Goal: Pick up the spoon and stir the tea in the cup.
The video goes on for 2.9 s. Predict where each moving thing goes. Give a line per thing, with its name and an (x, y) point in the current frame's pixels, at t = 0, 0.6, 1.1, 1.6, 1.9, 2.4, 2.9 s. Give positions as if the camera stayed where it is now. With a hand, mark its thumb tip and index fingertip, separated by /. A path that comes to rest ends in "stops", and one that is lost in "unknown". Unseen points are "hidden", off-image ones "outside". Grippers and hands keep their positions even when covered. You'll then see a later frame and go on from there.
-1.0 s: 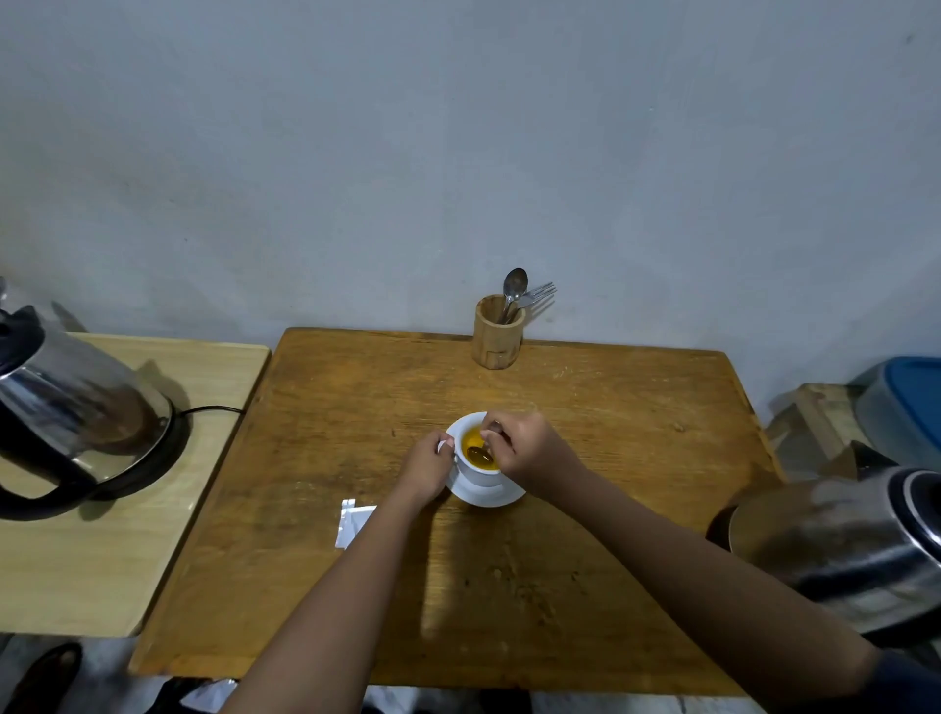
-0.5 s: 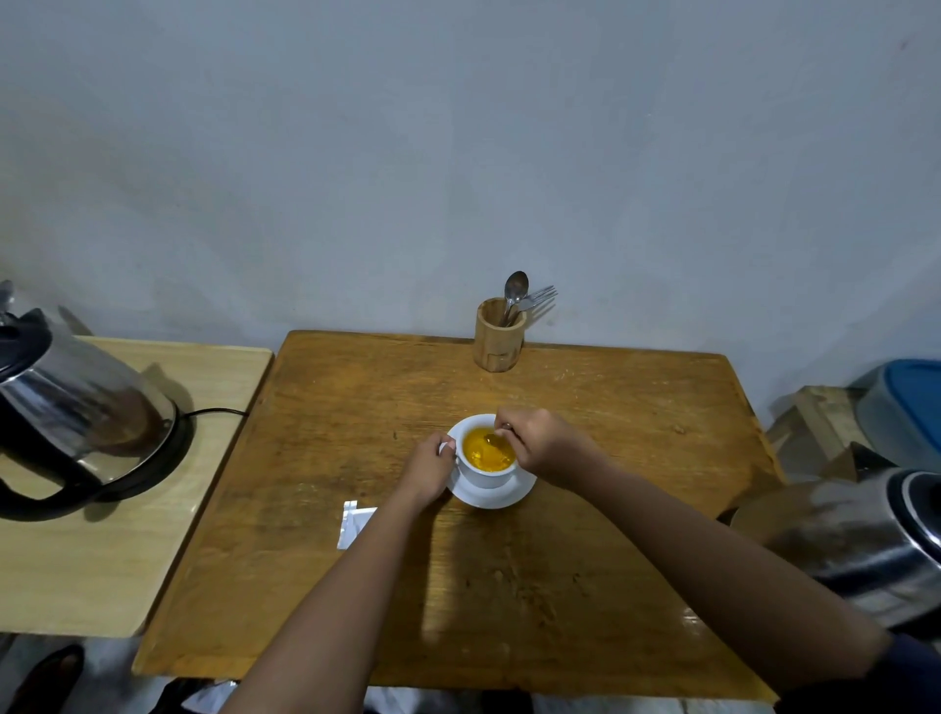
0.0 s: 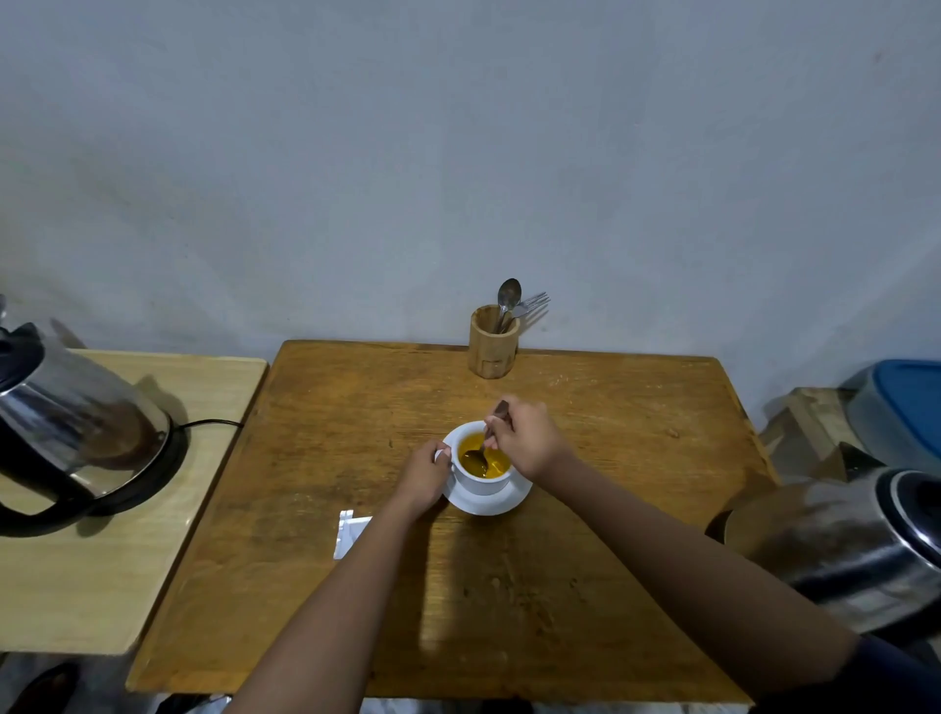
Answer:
metal spoon: (487, 439) (500, 426) (513, 432) (521, 437) (524, 414) (579, 463) (574, 478)
right hand: (491, 416)/(489, 422) (504, 418)/(505, 422) (520, 421)/(520, 425) (526, 424)/(526, 428) (558, 388)/(555, 392) (600, 487)/(591, 481) (577, 512)/(584, 508)

